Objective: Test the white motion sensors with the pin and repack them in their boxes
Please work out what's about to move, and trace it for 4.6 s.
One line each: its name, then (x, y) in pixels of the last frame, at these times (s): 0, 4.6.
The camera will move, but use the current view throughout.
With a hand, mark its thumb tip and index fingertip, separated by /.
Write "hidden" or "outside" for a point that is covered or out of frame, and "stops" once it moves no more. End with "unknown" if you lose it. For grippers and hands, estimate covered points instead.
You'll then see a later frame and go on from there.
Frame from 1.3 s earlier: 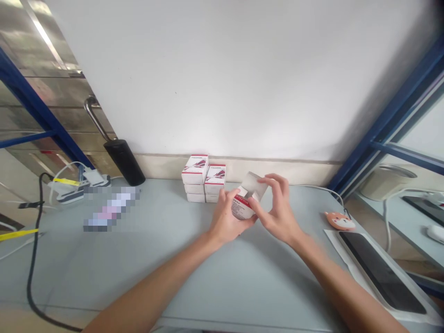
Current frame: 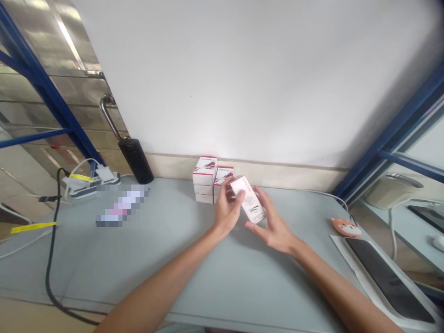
white and red sensor box: (248, 200) (312, 177)
white and red sensor box: (205, 170) (283, 176)
white and red sensor box: (204, 189) (284, 194)
white and red sensor box: (205, 198) (281, 204)
white and red sensor box: (223, 177) (306, 196)
white and red sensor box: (216, 199) (302, 206)
right hand: (248, 221)/(255, 188) (325, 185)/(319, 177)

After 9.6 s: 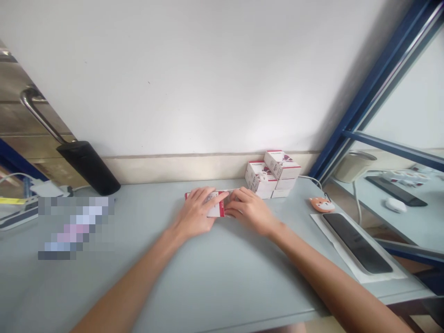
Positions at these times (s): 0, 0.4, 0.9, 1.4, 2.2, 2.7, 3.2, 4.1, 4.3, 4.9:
white and red sensor box: (207, 203) (205, 197) (205, 199) (205, 200) (195, 193) (184, 198) stops
white motion sensor: hidden hidden hidden hidden (226, 185) (236, 199) (235, 202) (192, 189) (215, 205) (225, 214)
clear plastic bag: hidden hidden hidden (230, 194) (230, 184) (237, 200) (242, 189) (228, 188) stops
left hand: (212, 209)/(227, 195) (212, 205)/(220, 188) (212, 206)/(221, 189) (211, 207)/(222, 189) (205, 205)/(210, 179) (233, 209)/(224, 185) (228, 207)/(235, 202) (190, 179)/(199, 181) (210, 193)/(223, 195) (221, 211)/(233, 196)
right hand: (226, 209)/(226, 212) (262, 174)/(260, 174) (277, 172)/(277, 173) (231, 203)/(228, 201) (251, 185)/(247, 183) (252, 179)/(249, 184) (268, 170)/(265, 173) (241, 189)/(247, 182) (239, 187)/(237, 186) (240, 185)/(233, 198)

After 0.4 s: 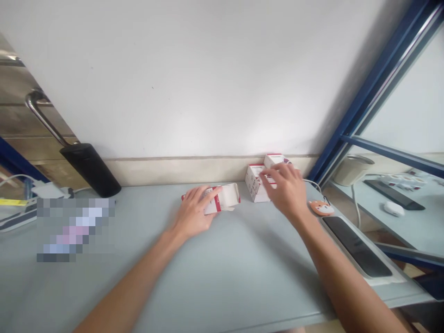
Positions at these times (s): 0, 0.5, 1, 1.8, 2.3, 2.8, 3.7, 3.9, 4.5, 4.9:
white and red sensor box: (206, 200) (206, 202) (206, 203) (196, 196) (185, 200) stops
white motion sensor: hidden hidden hidden (226, 188) (237, 202) (235, 205) (193, 192) (216, 208) (226, 217) (229, 225)
clear plastic bag: hidden hidden (231, 197) (231, 187) (237, 203) (243, 193) (229, 191) stops
left hand: (213, 208)/(221, 190) (213, 209)/(222, 192) (212, 209)/(223, 192) (205, 208)/(211, 182) (234, 212)/(225, 188) (229, 210)/(236, 205) (191, 182)/(200, 184) (211, 195)/(224, 197) (222, 214)/(234, 199) (223, 219)/(241, 210)
right hand: (262, 178)/(260, 177) (277, 175)/(277, 176) (231, 206)/(228, 204) (251, 188)/(247, 186) (253, 182)/(250, 187) (268, 174)/(266, 176) (241, 192)/(247, 185) (240, 190)/(237, 189) (241, 188)/(233, 201) (280, 164)/(268, 170)

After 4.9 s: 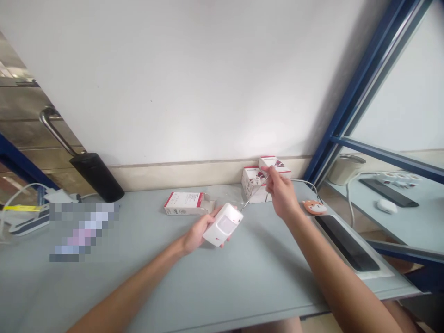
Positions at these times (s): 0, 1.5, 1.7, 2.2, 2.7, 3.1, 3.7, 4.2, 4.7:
white motion sensor: (223, 225) (212, 234) (209, 232) (200, 218) (199, 216) (194, 213) (195, 217) stops
left hand: (217, 219)/(234, 211) (205, 226)/(223, 228) (202, 223)/(220, 223) (193, 213)/(210, 214) (192, 212)/(207, 208) (187, 209)/(201, 201) (191, 210)/(204, 206) (193, 212)/(208, 212) (191, 211)/(208, 210)
right hand: (268, 166)/(259, 172) (267, 172)/(259, 170) (243, 191)/(236, 188) (234, 201)/(233, 193) (239, 201)/(236, 200) (246, 193)/(247, 190) stops

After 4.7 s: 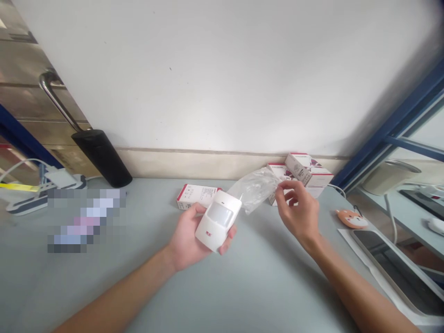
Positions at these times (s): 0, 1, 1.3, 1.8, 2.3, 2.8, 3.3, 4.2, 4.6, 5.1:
white motion sensor: (219, 221) (226, 225) (226, 224) (224, 220) (236, 212) (236, 212) (230, 212) (233, 207) (231, 214) (237, 209)
clear plastic bag: (253, 190) (237, 197) (244, 195) (244, 190) (243, 195) (239, 209) (233, 209) (238, 204) (236, 215) (241, 211)
left hand: (211, 209)/(232, 210) (221, 217)/(230, 205) (223, 218)/(230, 209) (221, 208)/(228, 211) (232, 219)/(233, 201) (234, 226)/(234, 205) (232, 216)/(231, 203) (228, 219)/(215, 185) (232, 218)/(226, 204) (229, 223)/(230, 194)
right hand: (277, 191)/(279, 190) (247, 216)/(242, 208) (248, 213)/(246, 216) (243, 218)/(241, 220) (243, 220)/(238, 214) (242, 228)/(241, 223) (239, 235)/(237, 228) (254, 206)/(261, 212) (258, 206)/(257, 209) (255, 203)/(254, 203)

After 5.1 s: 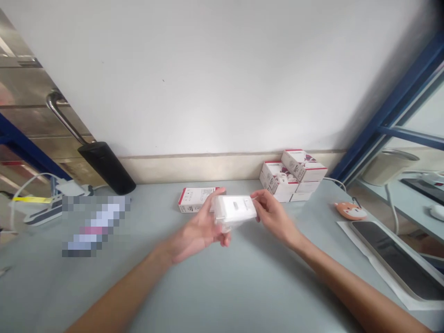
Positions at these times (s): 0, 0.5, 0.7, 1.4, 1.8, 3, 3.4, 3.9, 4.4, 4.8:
white and red sensor box: (197, 199) (197, 199) (197, 199) (209, 203) (208, 214) (260, 227) (259, 239) (260, 250) (258, 239) (257, 231)
white motion sensor: (234, 208) (232, 208) (226, 219) (247, 195) (251, 192) (257, 180) (247, 186) (246, 178) (248, 197) hidden
clear plastic bag: (234, 209) (233, 208) (227, 219) (248, 192) (252, 191) (256, 176) (247, 181) (247, 174) (248, 193) hidden
left hand: (225, 222)/(227, 194) (221, 204)/(223, 216) (216, 201)/(220, 224) (223, 199)/(218, 195) (227, 206)/(227, 195) (237, 190)/(237, 184) (232, 194)/(236, 191) (251, 183)/(234, 162) (245, 205)/(246, 196) (243, 210)/(234, 183)
right hand: (251, 201)/(251, 201) (256, 203)/(254, 197) (251, 221)/(246, 213) (244, 216)/(244, 186) (247, 206)/(250, 181) (262, 206)/(255, 185) (263, 208)/(247, 186) (260, 203)/(249, 181) (259, 205)/(253, 189) (260, 203)/(259, 186)

